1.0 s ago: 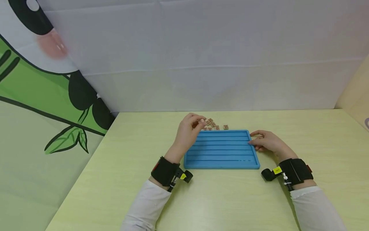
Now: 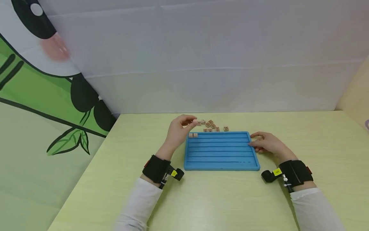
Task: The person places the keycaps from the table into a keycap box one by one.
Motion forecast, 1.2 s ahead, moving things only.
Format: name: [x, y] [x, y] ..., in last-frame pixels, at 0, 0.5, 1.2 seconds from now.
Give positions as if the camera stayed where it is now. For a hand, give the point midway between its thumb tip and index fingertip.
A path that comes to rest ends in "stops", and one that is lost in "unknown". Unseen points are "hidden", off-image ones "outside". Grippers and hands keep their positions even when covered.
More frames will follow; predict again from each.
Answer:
left hand: [193, 121] [200, 128] [199, 128]

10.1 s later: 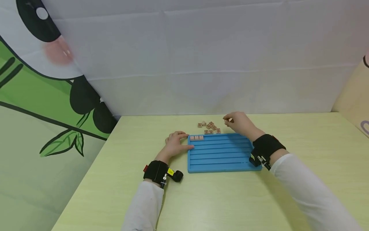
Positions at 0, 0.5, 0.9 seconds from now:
small tan keycap: hidden [223, 133] [215, 140]

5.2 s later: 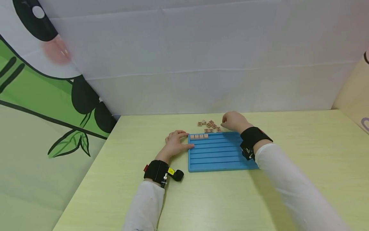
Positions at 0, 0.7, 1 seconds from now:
right hand: [216, 125] [212, 132] [212, 134]

